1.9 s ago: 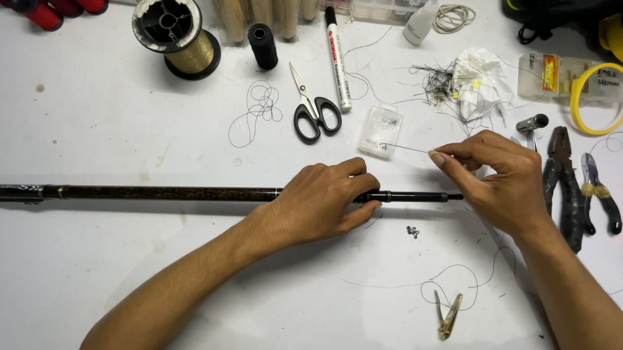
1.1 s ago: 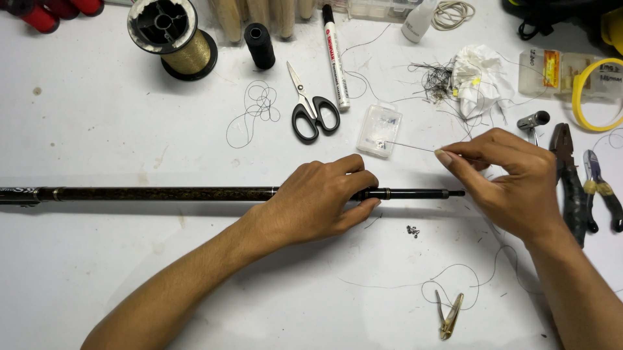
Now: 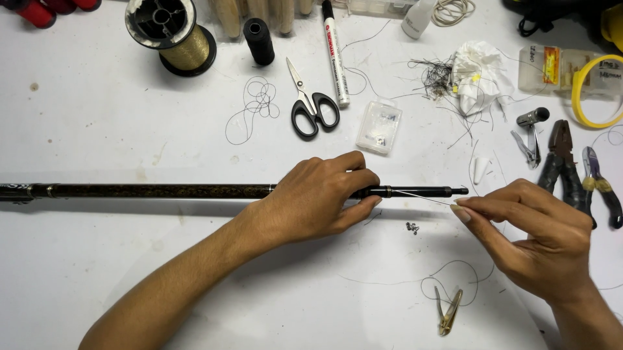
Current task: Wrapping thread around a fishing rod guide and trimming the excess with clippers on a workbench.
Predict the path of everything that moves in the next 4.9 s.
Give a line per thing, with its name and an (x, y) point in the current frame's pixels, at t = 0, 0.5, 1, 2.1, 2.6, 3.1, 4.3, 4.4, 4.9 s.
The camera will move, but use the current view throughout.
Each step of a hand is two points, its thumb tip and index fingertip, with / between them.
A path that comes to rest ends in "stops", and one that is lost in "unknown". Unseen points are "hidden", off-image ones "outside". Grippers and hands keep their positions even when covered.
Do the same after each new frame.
black telescopic fishing rod: (232, 192) (232, 191) (231, 191) (231, 191) (233, 191) (233, 191) (227, 206) stops
long thin metal needle: (434, 200) (436, 199) (434, 199) (438, 199) (435, 202) (440, 200) (409, 134) (407, 137) (416, 144)
left hand: (375, 201)/(370, 190) (375, 201)/(369, 190) (375, 200)/(369, 188) (374, 200)/(370, 184) (378, 203)/(371, 191) (378, 203)/(370, 193) (377, 224)/(371, 209) (377, 224)/(372, 209) (378, 229)/(375, 215)
right hand: (459, 208)/(466, 200) (464, 204)/(471, 199) (463, 205)/(470, 201) (464, 205)/(474, 200) (462, 208)/(471, 204) (468, 206)/(479, 202) (421, 148)/(429, 146) (417, 149)/(422, 145) (463, 208)/(454, 191)

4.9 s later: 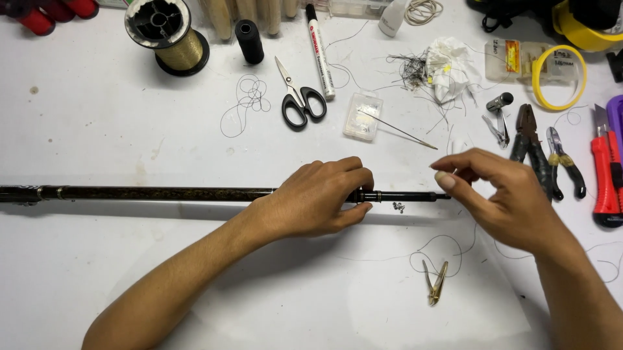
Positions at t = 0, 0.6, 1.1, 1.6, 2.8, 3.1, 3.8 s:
black telescopic fishing rod: (226, 194) (224, 198) (225, 198) (224, 199) (238, 203) (240, 203) (243, 201)
left hand: (367, 207)/(364, 194) (365, 215)/(368, 197) (370, 217)/(371, 201) (372, 216)/(368, 203) stops
right hand: (441, 181)/(433, 167) (432, 213)/(422, 196) (425, 214)/(416, 198) (423, 216)/(415, 197) (464, 222)/(454, 206) (475, 224)/(465, 208) (478, 222)/(468, 205)

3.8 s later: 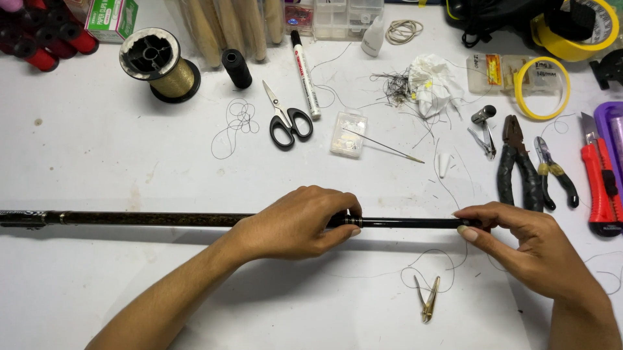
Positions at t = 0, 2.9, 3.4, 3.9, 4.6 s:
left hand: (356, 231)/(355, 224) (345, 226)/(357, 212) (348, 229)/(356, 215) (349, 231)/(356, 220) (350, 232)/(356, 223)

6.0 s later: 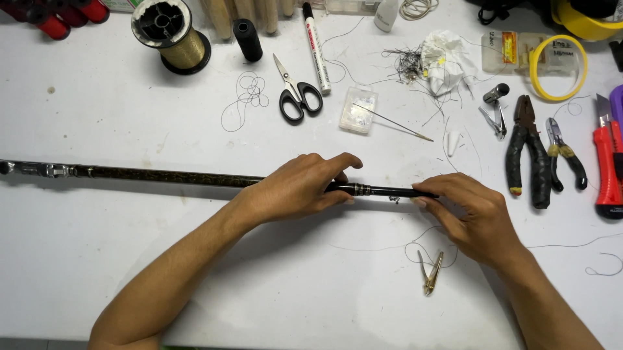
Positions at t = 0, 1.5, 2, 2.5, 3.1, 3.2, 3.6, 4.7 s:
black telescopic fishing rod: (226, 180) (210, 260) (204, 307) (220, 335) (238, 337) (246, 337) (250, 341) (308, 349)
left hand: (349, 202)/(356, 171) (352, 241)/(351, 216) (358, 257)/(353, 232) (361, 273)/(357, 246) (362, 281)/(362, 250) (364, 284)/(365, 255) (361, 289)/(366, 261) outside/(320, 331)
right hand: (418, 203)/(416, 186) (420, 224)/(411, 207) (423, 226)/(413, 210) (425, 226)/(411, 216) (426, 228)/(413, 219) (426, 229)/(414, 218) (435, 226)/(423, 216) (448, 239)/(439, 220)

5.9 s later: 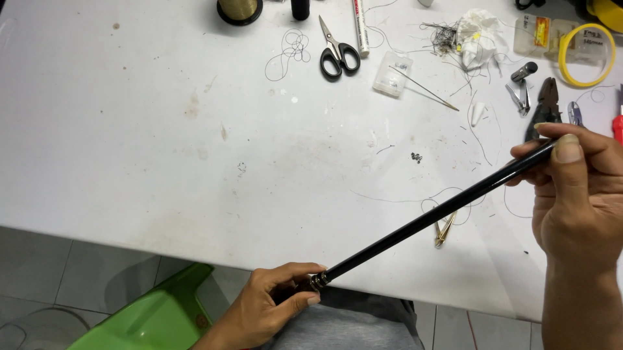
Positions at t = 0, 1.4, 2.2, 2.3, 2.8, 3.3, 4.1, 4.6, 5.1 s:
black telescopic fishing rod: (380, 246) (354, 261) (340, 271) (339, 272) (351, 261) (359, 258) (374, 258) (379, 248) (348, 251)
left hand: (316, 296)/(327, 272) (279, 310)/(291, 292) (262, 317)/(276, 302) (261, 319)/(275, 302) (260, 319)/(271, 302) (249, 316)/(259, 285) unknown
right hand: (569, 143)/(548, 132) (485, 187)/(470, 178) (452, 214)/(439, 203) (448, 216)/(434, 205) (483, 195)/(471, 178) (478, 201)/(476, 182) (478, 213)/(477, 191) (467, 212)/(467, 189) (453, 198)/(449, 172)

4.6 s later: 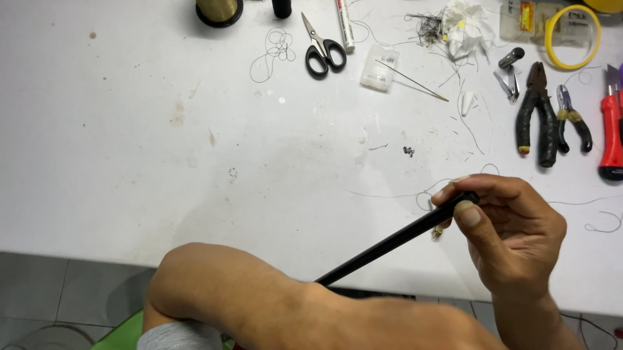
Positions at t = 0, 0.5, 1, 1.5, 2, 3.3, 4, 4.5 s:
black telescopic fishing rod: (375, 252) (343, 258) (338, 246) (338, 239) (336, 235) (337, 226) stops
silver nail clipper: (509, 86) (509, 86) (509, 86) (509, 86) (508, 83) (430, 136) (430, 141) (428, 142)
left hand: (537, 347)/(524, 318) (415, 198)/(420, 216) (396, 208)/(412, 219) (388, 203)/(405, 213) (385, 201)/(403, 209) (385, 199)/(401, 204) stops
right hand: (460, 210)/(459, 187) (446, 197)/(440, 171) (537, 85)/(531, 77) (516, 88)/(517, 83) (511, 94)/(511, 83) (431, 148)/(443, 132) (429, 156)/(442, 142) (428, 157)/(441, 143)

